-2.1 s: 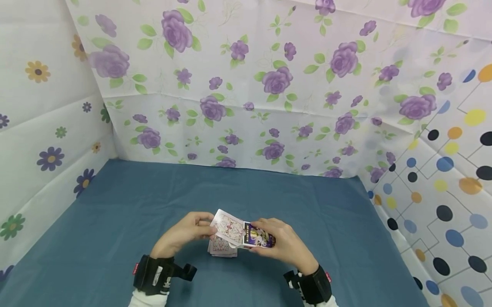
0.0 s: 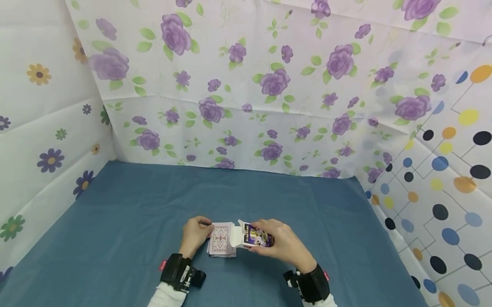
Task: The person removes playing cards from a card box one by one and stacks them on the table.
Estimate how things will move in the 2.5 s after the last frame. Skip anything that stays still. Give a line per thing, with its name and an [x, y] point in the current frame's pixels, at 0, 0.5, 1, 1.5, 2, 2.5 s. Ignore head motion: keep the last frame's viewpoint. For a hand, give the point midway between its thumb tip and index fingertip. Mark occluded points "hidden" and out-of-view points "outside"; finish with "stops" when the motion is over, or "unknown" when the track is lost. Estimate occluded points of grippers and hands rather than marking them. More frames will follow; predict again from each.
purple card box: [258, 236] [252, 240] [252, 244] [257, 255] [263, 234] [263, 232]
left hand: [210, 223] [210, 224] [213, 213] [250, 238] [253, 229] [259, 240]
right hand: [247, 234] [242, 238] [243, 240] [252, 251] [262, 248] [259, 246]

